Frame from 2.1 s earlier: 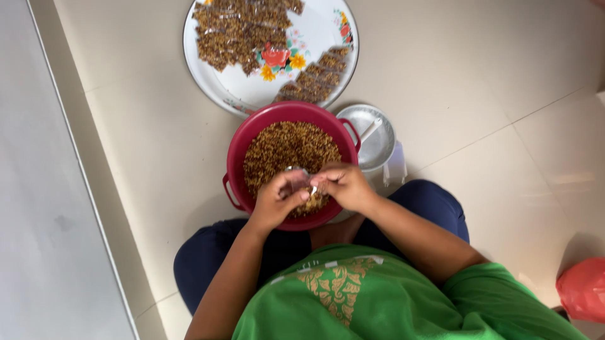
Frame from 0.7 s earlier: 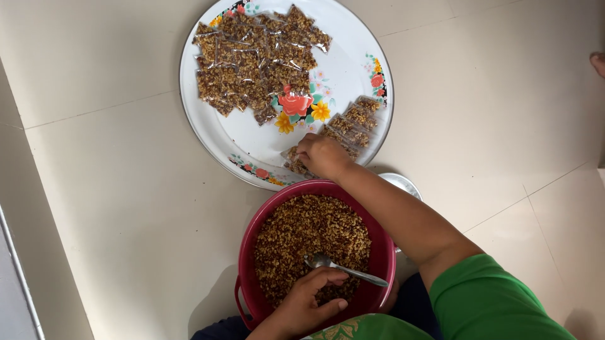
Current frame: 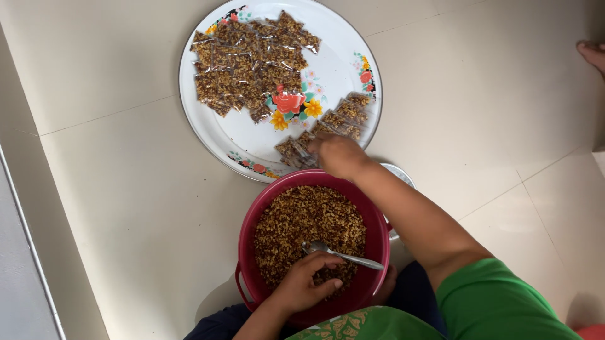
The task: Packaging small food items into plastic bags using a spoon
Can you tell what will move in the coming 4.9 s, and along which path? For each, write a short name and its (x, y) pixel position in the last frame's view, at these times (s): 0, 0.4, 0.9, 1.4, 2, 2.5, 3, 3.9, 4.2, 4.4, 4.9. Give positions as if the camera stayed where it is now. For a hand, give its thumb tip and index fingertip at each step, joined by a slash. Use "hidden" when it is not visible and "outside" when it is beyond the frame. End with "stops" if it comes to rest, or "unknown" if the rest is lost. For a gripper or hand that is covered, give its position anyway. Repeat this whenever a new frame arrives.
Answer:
small clear plastic bag: hidden hidden hidden hidden (426, 157) (328, 194) (311, 205) (315, 220) (313, 207) (319, 196) (316, 192)
left hand: (338, 282)/(341, 263) (320, 241)/(321, 228) (312, 217)/(313, 209) (313, 218)/(316, 210) (314, 221)/(317, 215) (317, 219)/(316, 209) (302, 213)/(304, 212) (310, 218)/(325, 211) (305, 207)/(310, 201) (314, 198)/(319, 184) (312, 192)/(314, 185)
right hand: (325, 158)/(308, 152) (427, 152)/(429, 151) (404, 185)/(410, 175) (398, 187)/(404, 176) (418, 162)/(424, 167) (319, 206)/(322, 211) (327, 194)/(324, 186) (319, 212)/(322, 210) (316, 211)/(319, 194) (316, 201)/(319, 186) (321, 199)/(322, 196)

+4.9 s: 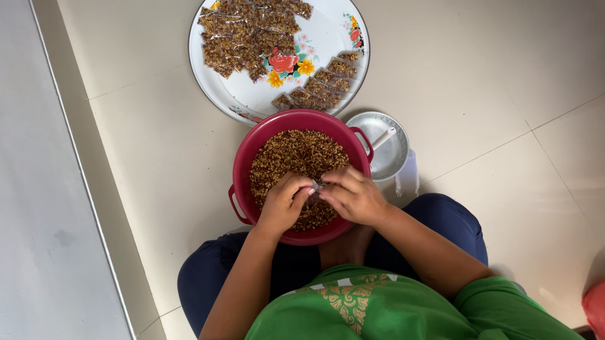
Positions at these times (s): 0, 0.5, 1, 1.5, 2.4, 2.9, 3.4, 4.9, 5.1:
metal spoon: (323, 188) (323, 188) (323, 188) (323, 188) (323, 188) (323, 188) (323, 188) (324, 173) (322, 173)
small clear plastic bag: (316, 188) (309, 190) (307, 195) (310, 197) (305, 195) (308, 212) (304, 205) (291, 196) (291, 197)
left hand: (311, 188)/(314, 182) (307, 199)/(313, 189) (304, 196)/(310, 186) (306, 197)/(310, 190) (300, 202)/(307, 182) (320, 220)/(325, 198) (319, 206)/(317, 188) (304, 201)/(297, 190) (304, 202)/(297, 191)
right hand: (321, 196)/(321, 192) (320, 189)/(322, 189) (317, 191)/(316, 190) (318, 193)/(317, 193) (315, 207)/(308, 197) (314, 224)/(310, 219) (312, 221)/(303, 198) (337, 173)/(334, 165) (338, 166)/(331, 166)

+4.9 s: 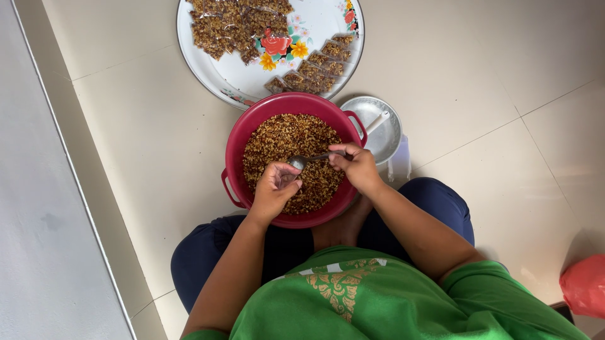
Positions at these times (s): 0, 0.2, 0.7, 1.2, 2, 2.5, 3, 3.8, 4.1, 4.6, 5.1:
metal spoon: (320, 157) (317, 157) (326, 172) (348, 149) (339, 149) (338, 151) (338, 152) (330, 159) (327, 163) (338, 139) (322, 166)
small clear plastic bag: (286, 178) (287, 179) (291, 181) (293, 183) (299, 182) (300, 180) (300, 182) (298, 186) (297, 182) (288, 171) (288, 172)
left hand: (300, 183)/(293, 172) (300, 184)/(293, 173) (301, 185)/(294, 174) (302, 188)/(296, 175) (308, 194)/(303, 178) (307, 195)/(304, 180) (309, 194)/(306, 178) (306, 197)/(300, 170) (305, 189)/(305, 175) (298, 183)/(294, 164) (295, 182)/(291, 164)
right hand: (332, 157)/(330, 149) (334, 150)/(326, 149) (336, 157)/(331, 162) (378, 128)/(370, 131) (370, 122)/(361, 126) (368, 127)/(360, 128) (366, 128)/(359, 130) (343, 148)/(334, 147) (353, 162)/(340, 160) (368, 138)/(361, 137) (337, 156)/(331, 158)

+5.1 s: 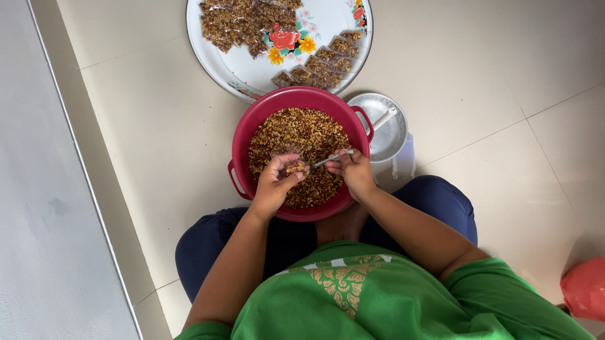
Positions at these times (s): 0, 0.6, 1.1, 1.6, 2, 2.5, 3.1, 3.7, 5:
metal spoon: (327, 161) (360, 127) (351, 123) (350, 122) (350, 122) (349, 123) (329, 156) (360, 131) (362, 118)
small clear plastic bag: (294, 164) (302, 174) (308, 175) (311, 176) (311, 176) (312, 176) (310, 173) (302, 167) (300, 171)
left hand: (301, 174)/(298, 156) (311, 187)/(310, 167) (313, 189)/(314, 169) (317, 194)/(318, 173) (317, 192)/(318, 172) (318, 193)/(318, 174) (316, 188)/(314, 169) (311, 180)/(309, 163) (303, 180)/(302, 163)
right hand: (343, 150)/(337, 152) (397, 106)/(389, 106) (379, 90)/(375, 87) (377, 88)/(371, 85) (373, 87)/(368, 83) (372, 89)/(365, 85) (336, 151)/(326, 146) (397, 120)/(391, 123) (401, 96)/(397, 90)

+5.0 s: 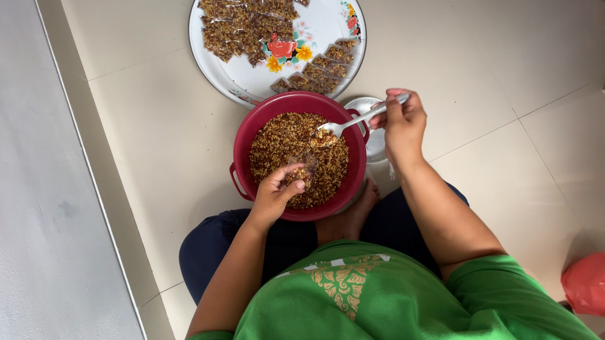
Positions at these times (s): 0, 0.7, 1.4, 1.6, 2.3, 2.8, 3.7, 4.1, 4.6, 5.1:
metal spoon: (357, 120) (353, 118) (348, 119) (348, 118) (346, 118) (339, 125) (325, 148) (348, 138) (343, 171) (349, 157)
right hand: (393, 98)/(390, 93) (382, 84)/(379, 76) (371, 85)/(368, 74) (372, 84)/(367, 73) (369, 83)/(364, 72) (362, 93)/(356, 81) (343, 139)/(331, 136) (378, 138)/(375, 129) (359, 166)/(361, 157) (312, 171)/(310, 169)

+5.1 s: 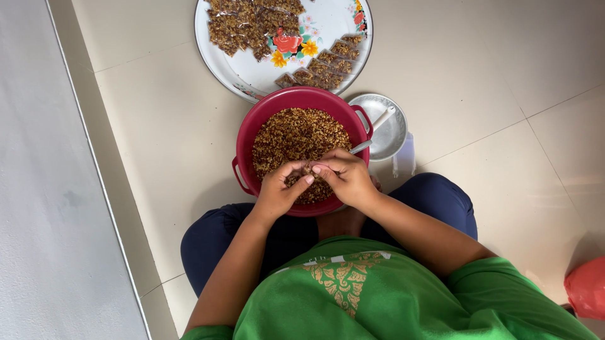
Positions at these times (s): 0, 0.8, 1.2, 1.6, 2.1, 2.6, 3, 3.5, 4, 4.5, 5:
small clear plastic bag: (304, 172) (303, 173) (309, 176) (311, 177) (309, 166) (312, 167) (309, 166) (315, 169) (307, 167) (313, 173) (312, 189)
left hand: (312, 177)/(310, 165) (306, 165)/(305, 160) (307, 165)/(303, 153) (309, 164)/(311, 162) (303, 157)/(303, 156) (304, 162)/(305, 160) (314, 180)/(306, 177) (323, 188)/(317, 174) (314, 175)/(313, 163) (308, 165)/(309, 162) (311, 188)/(311, 183)
right hand: (314, 167)/(312, 166) (311, 170)/(310, 164) (314, 162)/(315, 166) (315, 160)/(316, 165) (310, 173)/(313, 175) (310, 185)/(306, 161) (318, 162)/(316, 151) (322, 158)/(321, 160) (318, 168)/(319, 161) (320, 163)/(318, 166) (316, 185)/(314, 184)

